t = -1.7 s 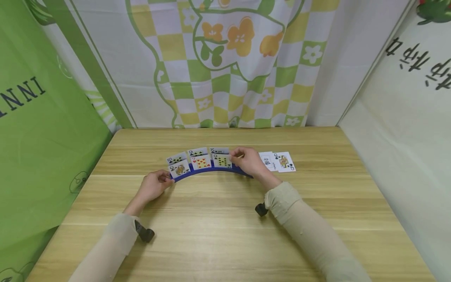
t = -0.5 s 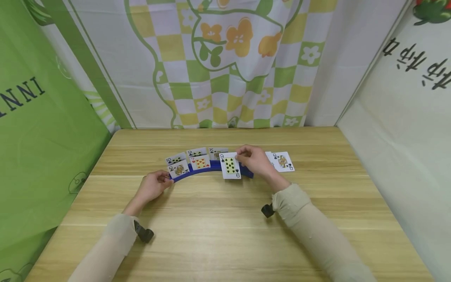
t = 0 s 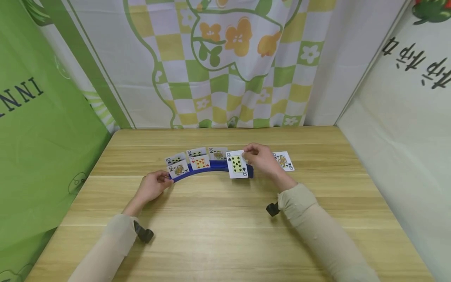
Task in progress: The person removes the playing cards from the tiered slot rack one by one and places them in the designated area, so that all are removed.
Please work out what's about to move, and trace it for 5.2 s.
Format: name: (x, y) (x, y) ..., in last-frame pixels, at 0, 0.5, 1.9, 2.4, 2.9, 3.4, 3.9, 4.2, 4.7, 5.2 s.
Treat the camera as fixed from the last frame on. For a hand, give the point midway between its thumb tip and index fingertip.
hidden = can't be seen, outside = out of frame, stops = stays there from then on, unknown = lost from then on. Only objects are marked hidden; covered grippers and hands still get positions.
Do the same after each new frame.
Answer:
nine of spades playing card: (237, 164) (243, 161) (261, 155) (267, 153) (273, 152) (281, 152) (287, 152) (291, 153) (296, 154) (299, 155)
right hand: (245, 153) (251, 149) (269, 143) (276, 141) (282, 140) (290, 140) (296, 140) (300, 141) (304, 142) (307, 143)

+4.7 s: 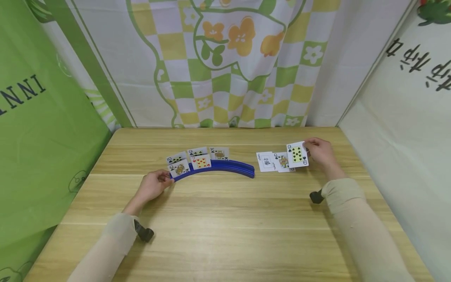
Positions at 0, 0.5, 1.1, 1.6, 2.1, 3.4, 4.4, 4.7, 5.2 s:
nine of spades playing card: (297, 154) (300, 156) (303, 159) stops
right hand: (306, 143) (309, 144) (311, 148) (313, 152) (312, 151) (295, 149) (281, 149) (277, 149) (272, 149)

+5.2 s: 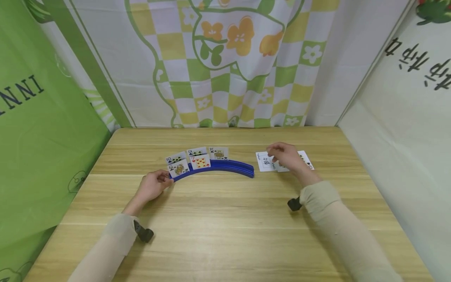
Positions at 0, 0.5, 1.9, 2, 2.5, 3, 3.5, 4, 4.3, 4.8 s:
right hand: (271, 149) (266, 148) (251, 150) (250, 149) (246, 149) (241, 149) (236, 148) (232, 148) stops

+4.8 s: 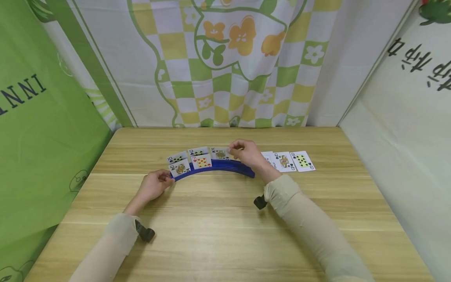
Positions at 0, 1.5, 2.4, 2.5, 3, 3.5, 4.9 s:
king of spades playing card: (221, 154) (237, 157) (248, 161) (250, 162) (257, 165) (264, 169) (271, 178)
right hand: (231, 149) (247, 147) (259, 150) (260, 150) (267, 153) (274, 157) (279, 167)

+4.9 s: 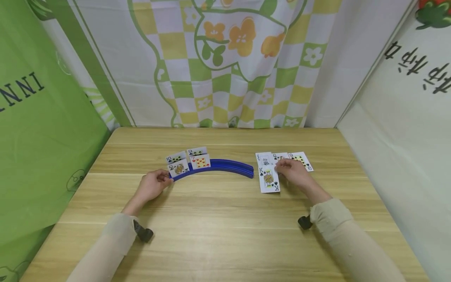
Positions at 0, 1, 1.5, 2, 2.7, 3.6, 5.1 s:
right hand: (278, 168) (281, 174) (280, 173) (274, 168) (265, 163) (249, 160) (228, 158)

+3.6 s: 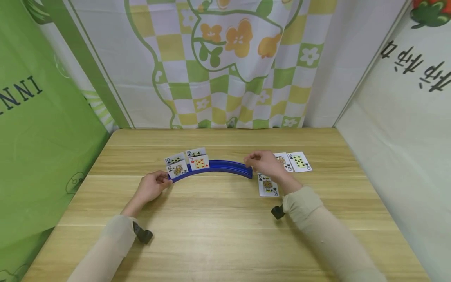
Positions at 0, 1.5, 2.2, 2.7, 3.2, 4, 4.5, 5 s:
seven of hearts playing card: (199, 163) (199, 163) (199, 163) (199, 163) (199, 163) (198, 164) (201, 165) (208, 168)
right hand: (247, 160) (227, 158) (221, 157) (215, 157) (211, 157) (209, 157) (211, 155) (216, 155)

